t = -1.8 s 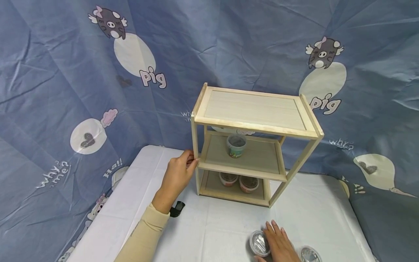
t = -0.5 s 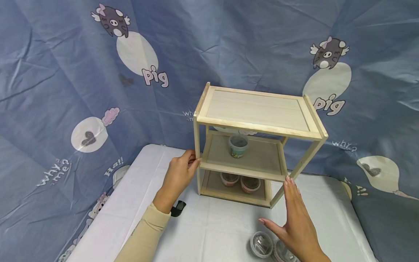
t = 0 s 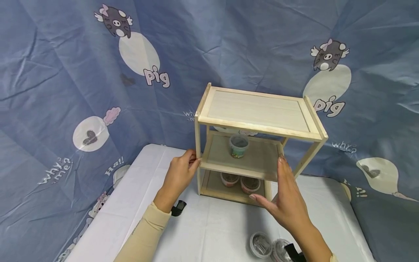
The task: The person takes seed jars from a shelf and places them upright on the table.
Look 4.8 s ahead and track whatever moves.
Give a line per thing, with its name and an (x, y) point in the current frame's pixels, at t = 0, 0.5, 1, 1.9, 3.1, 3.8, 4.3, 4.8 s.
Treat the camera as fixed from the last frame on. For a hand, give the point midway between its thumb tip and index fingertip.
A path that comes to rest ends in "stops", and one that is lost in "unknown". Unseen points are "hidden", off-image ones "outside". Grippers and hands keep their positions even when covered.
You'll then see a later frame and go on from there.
seed jar with green label: (239, 146) (239, 146) (239, 146) (237, 144) (243, 156) (245, 189) (245, 214) (247, 226)
right hand: (261, 177) (252, 152) (236, 139) (231, 138) (236, 155) (236, 187) (237, 211) (237, 223)

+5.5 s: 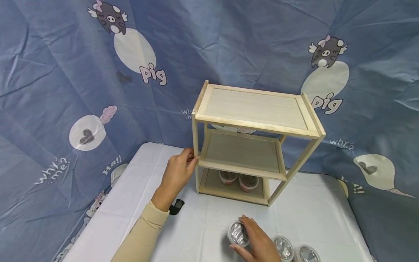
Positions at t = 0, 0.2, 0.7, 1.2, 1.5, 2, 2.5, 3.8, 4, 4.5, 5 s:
right hand: (231, 232) (229, 232) (227, 234) (227, 235) (228, 234) (227, 233) (229, 228) (243, 181) (241, 179) stops

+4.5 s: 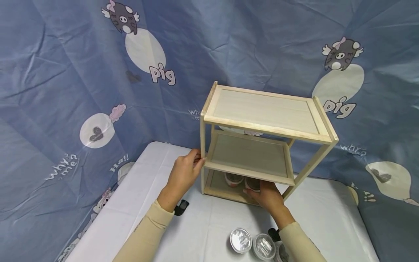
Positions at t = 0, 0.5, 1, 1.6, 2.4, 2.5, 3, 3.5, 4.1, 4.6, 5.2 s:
seed jar with red label: (253, 186) (253, 185) (253, 185) (254, 190) (238, 207) (235, 209) (224, 223) (216, 231) (214, 234) (215, 236) (216, 237)
right hand: (247, 179) (249, 180) (249, 179) (249, 187) (233, 206) (231, 209) (219, 222) (211, 230) (209, 234) stops

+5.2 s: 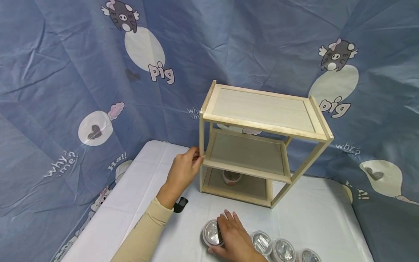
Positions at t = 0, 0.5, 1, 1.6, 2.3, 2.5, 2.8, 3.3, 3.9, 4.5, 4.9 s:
right hand: (209, 233) (209, 232) (212, 223) (222, 200) (226, 181) (225, 180) (225, 176) (225, 175) (226, 175) (230, 175) (224, 185)

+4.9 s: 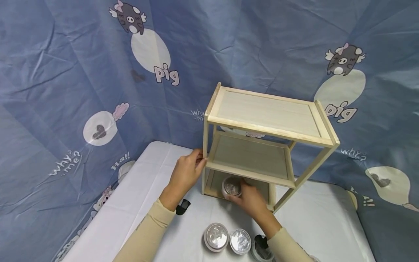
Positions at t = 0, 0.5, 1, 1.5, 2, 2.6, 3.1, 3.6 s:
seed jar with red label: (232, 188) (217, 195) (205, 207) (195, 218) (191, 225) (191, 228) stops
right hand: (227, 187) (213, 197) (201, 206) (192, 218) (189, 228) (189, 230) (188, 231) (190, 228)

